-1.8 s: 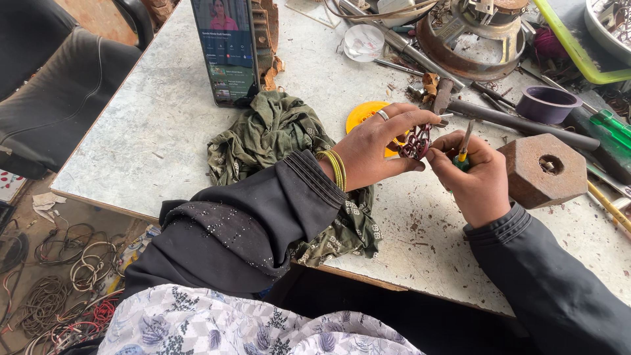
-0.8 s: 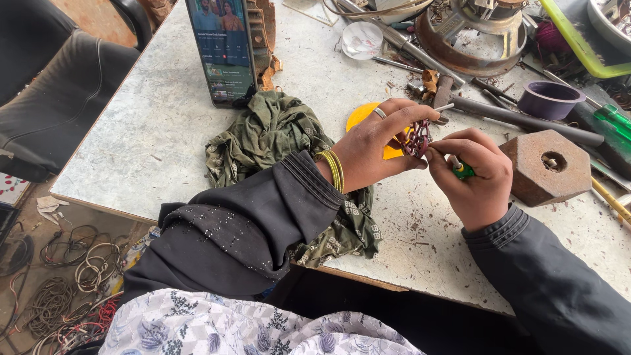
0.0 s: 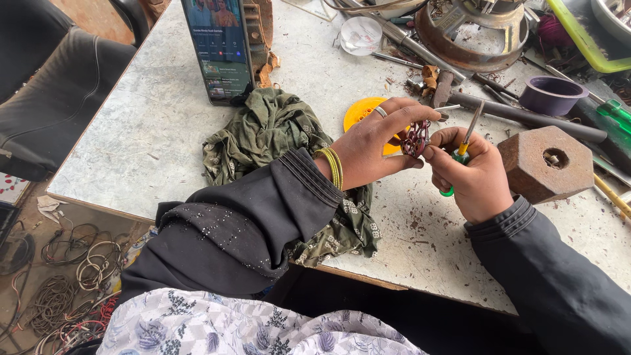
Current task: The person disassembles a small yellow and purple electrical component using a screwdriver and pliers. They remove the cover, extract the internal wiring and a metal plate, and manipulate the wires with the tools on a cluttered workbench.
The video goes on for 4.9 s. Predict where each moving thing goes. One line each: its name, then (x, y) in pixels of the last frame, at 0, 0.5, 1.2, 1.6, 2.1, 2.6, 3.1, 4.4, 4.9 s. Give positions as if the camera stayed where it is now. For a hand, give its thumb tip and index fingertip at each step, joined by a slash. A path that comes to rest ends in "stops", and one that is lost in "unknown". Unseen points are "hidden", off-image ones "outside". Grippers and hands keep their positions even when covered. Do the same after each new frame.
purple round connector plate with wires: (415, 138) (411, 136) (410, 136) (399, 110) (384, 88) (361, 53) (393, 103) (388, 125) (389, 121)
yellow round plastic cover: (371, 123) (371, 123) (371, 123) (371, 123) (387, 129) (369, 109) (361, 146) (357, 141) (362, 149)
small green screwdriver with yellow collar: (461, 152) (458, 154) (455, 154) (449, 149) (443, 154) (485, 132) (429, 168) (437, 155) (428, 159)
left hand: (419, 165)/(435, 115) (416, 164)/(432, 114) (416, 162)/(431, 112) (396, 130)/(411, 78) (380, 104)/(394, 65) (356, 70)/(360, 31) (386, 106)/(396, 81) (393, 133)/(396, 109) (387, 116)/(410, 97)
right hand: (430, 151)/(431, 149) (427, 151)/(428, 149) (424, 155)/(427, 150) (436, 150)/(440, 138) (423, 162)/(428, 144) (460, 138)/(457, 127) (425, 176)/(411, 163) (427, 182)/(424, 145) (429, 178)/(420, 146)

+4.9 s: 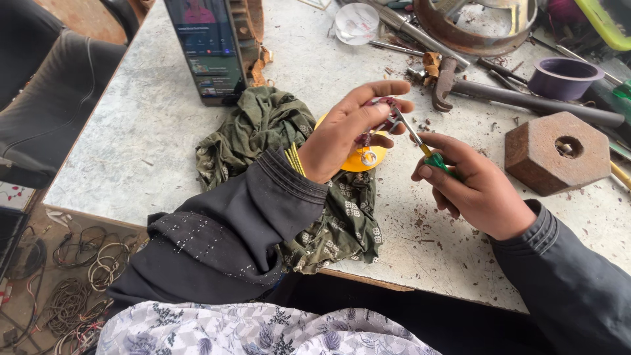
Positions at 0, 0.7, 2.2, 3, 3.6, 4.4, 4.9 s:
purple round connector plate with wires: (384, 114) (368, 116) hidden (371, 114) (378, 115) hidden hidden
small green screwdriver with yellow collar: (427, 152) (422, 151) (418, 161) (415, 160) (416, 162) (420, 160) (414, 163)
left hand: (381, 110)/(405, 88) (350, 76)/(405, 88) (379, 109)/(410, 102) (355, 84)/(406, 85) (364, 93)/(410, 96) (384, 105)/(415, 99) (377, 108)/(409, 102)
right hand: (429, 172)/(419, 138) (422, 173)/(413, 133) (421, 180)/(409, 145) (428, 169)/(406, 154) (429, 169)/(406, 152) (429, 170)/(409, 152) (408, 180)/(405, 147)

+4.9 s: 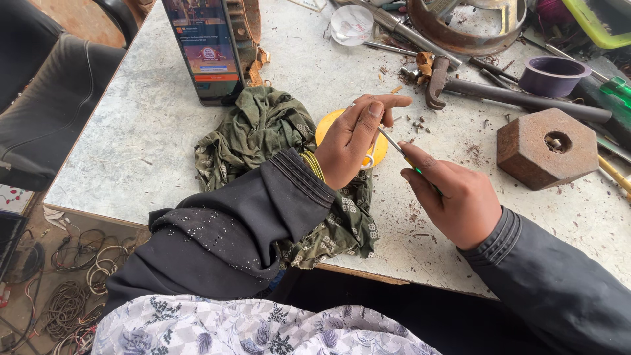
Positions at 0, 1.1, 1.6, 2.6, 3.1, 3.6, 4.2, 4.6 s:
purple round connector plate with wires: hidden (396, 135) (356, 133) (356, 138) (355, 134) (350, 142) (346, 150) (345, 150)
yellow round plastic cover: (352, 139) (357, 145) (361, 145) (365, 149) stops
small green screwdriver with yellow collar: (410, 162) (440, 143) (409, 166) (403, 169) (400, 173) (397, 180) (397, 186) (396, 188)
left hand: (373, 108)/(404, 102) (401, 140)/(412, 104) (367, 93)/(390, 92) (373, 103)/(376, 114) (357, 86)/(372, 124) (338, 72)/(370, 134) (354, 79)/(360, 144) (354, 78)/(349, 142)
right hand: (404, 178)/(401, 147) (447, 147)/(429, 143) (413, 183)/(399, 156) (410, 190)/(396, 156) (409, 194)/(395, 164) (408, 200)/(392, 173) (409, 206)/(392, 179) (408, 207)/(391, 182)

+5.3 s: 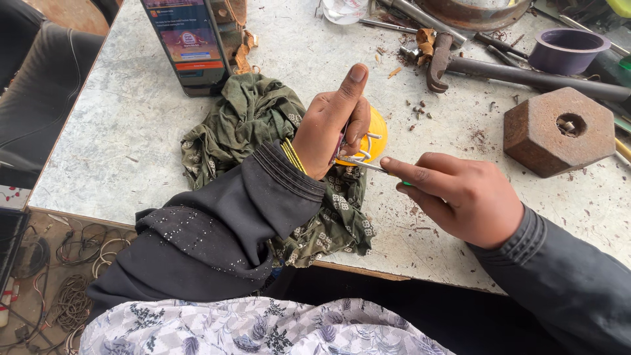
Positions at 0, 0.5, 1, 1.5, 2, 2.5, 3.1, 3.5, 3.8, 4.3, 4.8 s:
purple round connector plate with wires: (341, 141) (326, 119) (400, 124) (402, 130) (386, 132) (394, 129) (356, 108) (358, 110) (390, 157) (414, 135) (409, 136)
yellow round plastic cover: (359, 136) (354, 133) (358, 134) (368, 141) (371, 140) (378, 134) (374, 149) (376, 152) (377, 173) (388, 162) (386, 162)
small green screwdriver with yellow collar: (396, 176) (397, 157) (457, 119) (456, 129) (437, 132) (451, 124) (396, 155) (406, 153) (418, 146) (451, 114) (446, 118)
left hand: (355, 68)/(343, 135) (305, 39)/(332, 106) (393, 108)/(409, 96) (404, 120)/(417, 106) (405, 127)/(403, 108) (407, 154)/(415, 108) (344, 87)/(384, 80) (351, 89)/(388, 89) (406, 127)/(427, 115) (407, 140)/(412, 123) (411, 138)/(407, 124)
right hand: (406, 193)/(384, 165) (407, 180)/(396, 152) (425, 148)/(430, 122) (426, 147)/(424, 134) (417, 155)/(412, 125) (426, 144)/(417, 128) (407, 183)/(393, 146) (409, 176)/(404, 142) (410, 162)/(424, 131) (432, 127)/(447, 116) (423, 128)/(447, 119)

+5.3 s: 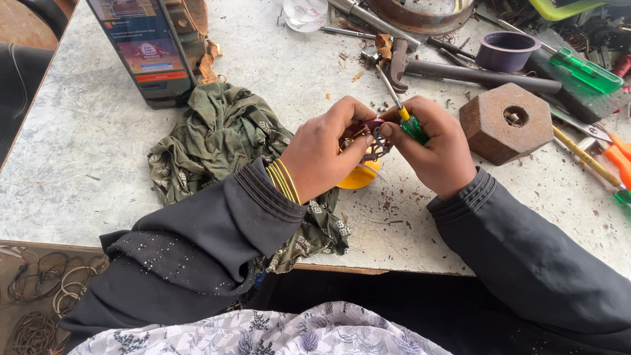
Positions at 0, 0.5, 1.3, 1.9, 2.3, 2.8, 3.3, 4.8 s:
purple round connector plate with wires: (371, 139) (362, 140) (343, 157) (345, 155) (343, 156) (329, 144) (318, 134) (317, 126)
yellow round plastic cover: (353, 163) (346, 158) (336, 160) (339, 163) (340, 156) (296, 92) (324, 126) (321, 120)
small green screwdriver with yellow collar: (404, 114) (395, 120) (412, 165) stops
claw hammer with dark handle: (461, 75) (461, 75) (461, 75) (461, 75) (458, 74) (468, 50) (457, 113) (482, 93)
left hand: (368, 137)/(366, 118) (365, 133)/(367, 120) (350, 142)/(363, 123) (351, 151)/(364, 135) (352, 192)/(359, 125) (309, 125)/(326, 101) (317, 151)/(332, 111) (315, 142)/(323, 103)
right hand: (383, 129)/(389, 117) (387, 138)/(384, 126) (373, 175)/(368, 144) (378, 160)/(375, 148) (449, 89)/(452, 70) (455, 58)/(449, 52) (424, 121)/(423, 95) (444, 80)/(436, 61)

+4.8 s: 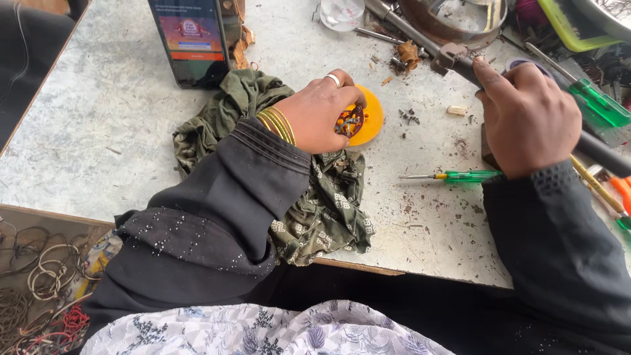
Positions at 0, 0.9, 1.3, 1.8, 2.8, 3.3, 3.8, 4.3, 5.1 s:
purple round connector plate with wires: (349, 120) (352, 104) (358, 120) (393, 122) (410, 125) (402, 133) (418, 145) (409, 146) (402, 142)
yellow round plastic cover: (354, 115) (366, 119) (365, 118) (386, 118) (391, 130) (388, 156) (391, 181) (378, 172) (371, 163)
claw hammer with dark handle: (523, 106) (535, 89) stops
left hand: (345, 136)/(359, 98) (354, 116)/(353, 89) (358, 121)/(363, 98) (389, 124)/(385, 101) (407, 156)/(422, 77) (394, 148)/(422, 100) (404, 152)/(444, 110) (405, 158)/(400, 133) (384, 130)/(396, 120)
right hand: (484, 90)/(480, 71) (386, 147)/(371, 134) (554, 129)/(555, 117) (410, 147)/(404, 118) (442, 130)/(420, 121) (416, 156)/(421, 135) (434, 134)/(434, 126) (433, 149)/(441, 141) (418, 140)/(414, 131)

